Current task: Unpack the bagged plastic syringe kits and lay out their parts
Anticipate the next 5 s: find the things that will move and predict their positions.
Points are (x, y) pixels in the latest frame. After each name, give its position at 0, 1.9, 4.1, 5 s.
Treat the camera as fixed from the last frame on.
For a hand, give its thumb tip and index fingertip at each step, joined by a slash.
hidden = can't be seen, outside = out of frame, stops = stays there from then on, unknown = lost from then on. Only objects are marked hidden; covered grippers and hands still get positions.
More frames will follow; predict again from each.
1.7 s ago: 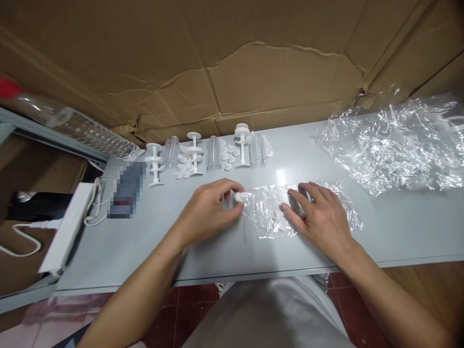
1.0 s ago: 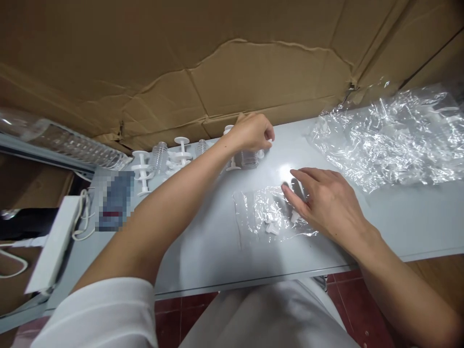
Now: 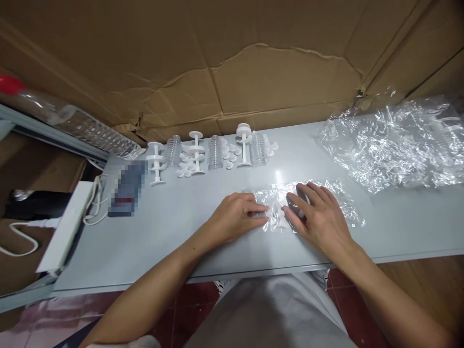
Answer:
clear plastic bag: (304, 206) (295, 206) (305, 202) (302, 204)
right hand: (288, 208)/(290, 197) (292, 202)/(293, 189) (314, 202)/(305, 184) (310, 202)/(307, 198)

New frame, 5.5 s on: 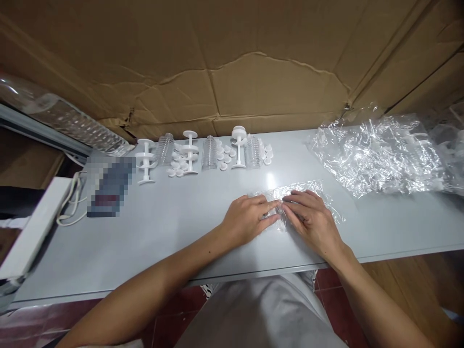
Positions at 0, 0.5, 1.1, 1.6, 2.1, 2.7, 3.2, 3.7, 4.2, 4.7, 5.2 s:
clear plastic bag: (297, 206) (296, 205) (286, 204) (291, 203) (283, 205) (290, 200) (301, 195) (294, 204) (282, 213) (282, 213) (288, 206)
small white nozzle: hidden hidden hidden hidden hidden hidden hidden (248, 214) (275, 192) (276, 157) (274, 159)
left hand: (278, 216)/(279, 203) (278, 217)/(278, 212) (276, 149)/(275, 143) (263, 174)/(257, 175) (253, 218)/(251, 205) (267, 222)/(273, 205) (258, 217)/(265, 204) (244, 213)/(250, 215) (271, 190)/(276, 195) (237, 205)/(239, 203) (254, 218)/(255, 213)
right hand: (287, 208)/(281, 209) (291, 204)/(285, 208) (305, 205)/(304, 201) (317, 205)/(324, 192) (308, 203)/(309, 195) (310, 204)/(307, 197) (338, 192)/(354, 176) (320, 203)/(340, 186) (273, 184)/(271, 188) (279, 162)/(279, 157) (274, 205)/(268, 197)

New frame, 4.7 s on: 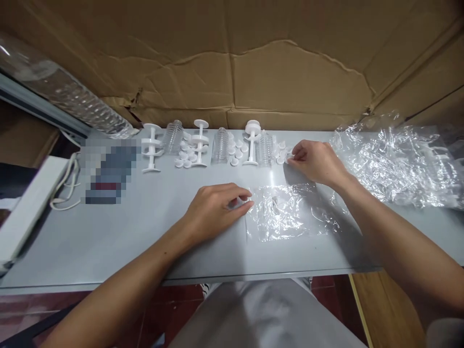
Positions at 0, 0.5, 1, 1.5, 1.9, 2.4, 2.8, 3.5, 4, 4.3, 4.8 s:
clear plastic bag: (296, 213) (301, 210) (303, 210) (298, 213) (295, 213) (300, 212) (299, 210) (295, 216) (295, 216) (293, 213) (313, 232)
small white nozzle: hidden hidden (265, 211) (284, 157) hidden hidden hidden hidden hidden hidden hidden
small white nozzle: hidden hidden hidden hidden hidden (272, 216) (270, 215) (287, 198) (282, 166) stops
left hand: (249, 204)/(250, 202) (263, 218)/(263, 213) (264, 217)/(265, 209) (282, 162)/(282, 159) (293, 154)/(297, 156) (256, 197)/(255, 203) (266, 220)/(268, 216) (282, 202)/(288, 198) (262, 198)/(264, 193) (256, 205)/(253, 186) (259, 200)/(262, 192)
right hand: (292, 162)/(292, 157) (285, 207)/(278, 198) (282, 207)/(276, 197) (282, 206)/(276, 198) (281, 206)/(276, 198) (281, 207)/(276, 198) (277, 210)/(275, 199) (293, 191)/(288, 192) (284, 170)/(285, 164) (300, 197)/(301, 182) (342, 221)/(338, 220)

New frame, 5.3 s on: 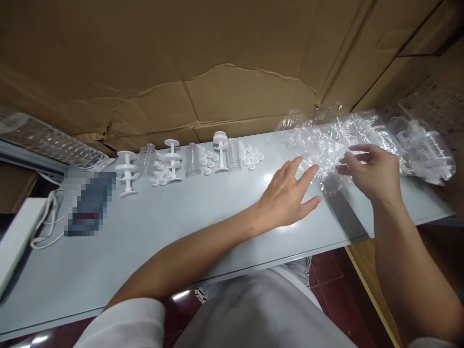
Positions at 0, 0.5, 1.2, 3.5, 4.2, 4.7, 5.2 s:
clear plastic bag: (323, 159) (338, 156) (335, 157) hidden hidden hidden hidden
pile of empty clear bags: (337, 145) (343, 142) (341, 143) (323, 150) stops
clear plastic bag: hidden hidden hidden (257, 224) (260, 204) (250, 204) (253, 209)
clear syringe with white plunger: hidden hidden hidden hidden (269, 207) (258, 206) (257, 212)
left hand: (317, 195)/(315, 166) (326, 181)/(312, 160) (328, 193)/(310, 151) (214, 207)/(208, 187) (203, 215)/(195, 213) (227, 221)/(232, 206) (232, 224)/(240, 214)
right hand: (347, 157)/(349, 152) (345, 145)/(358, 146) (333, 140)/(338, 153) unknown

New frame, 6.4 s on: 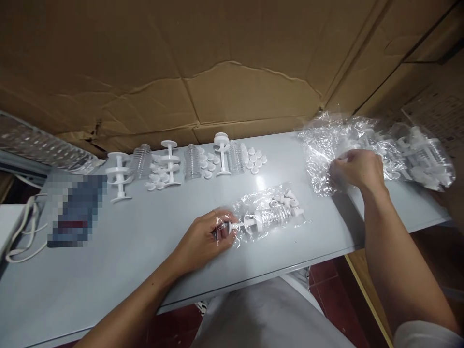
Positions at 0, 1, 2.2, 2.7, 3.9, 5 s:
pile of empty clear bags: (344, 152) (361, 137) (340, 159) stops
clear plastic bag: (267, 213) (266, 214) (295, 195) (282, 196) stops
clear syringe with white plunger: (261, 221) (261, 221) (206, 215) (238, 201) (227, 201) (216, 196)
white screw-on nozzle cap: (298, 212) (298, 211) (242, 200) hidden (260, 188) (249, 184)
left hand: (234, 232)/(236, 229) (234, 231)/(237, 227) (147, 242)/(144, 241) (190, 212)/(190, 209) (216, 195)/(219, 215) (203, 198)/(210, 197)
right hand: (336, 160)/(339, 163) (356, 131)/(391, 130) (334, 191)/(334, 187) (252, 184)/(263, 198) (259, 170)/(279, 195) (249, 183)/(259, 196)

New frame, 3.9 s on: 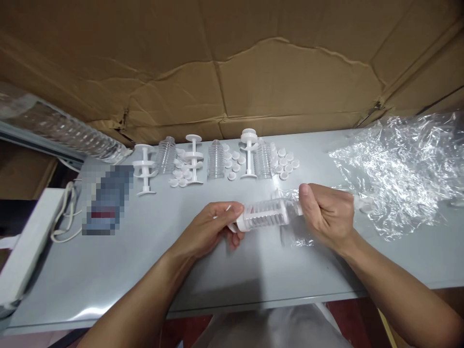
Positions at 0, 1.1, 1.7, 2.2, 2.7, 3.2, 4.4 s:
clear syringe with white plunger: (257, 216) (243, 206) (243, 209) (244, 210) (215, 234) (212, 255) (123, 242)
white screw-on nozzle cap: (299, 207) (283, 197) (285, 202) (289, 204) (259, 222) (254, 241) hidden
left hand: (245, 207)/(245, 227) (230, 209)/(235, 204) (231, 203)/(235, 217) (229, 209)/(235, 211) (188, 243)/(212, 229) (199, 253)/(213, 251) (108, 259)/(115, 253)
right hand: (302, 186)/(323, 218) (285, 197)/(293, 212) (290, 209)/(285, 208) (289, 209)/(286, 203) (261, 229)/(259, 219) (257, 249)/(250, 238) (181, 211)/(178, 202)

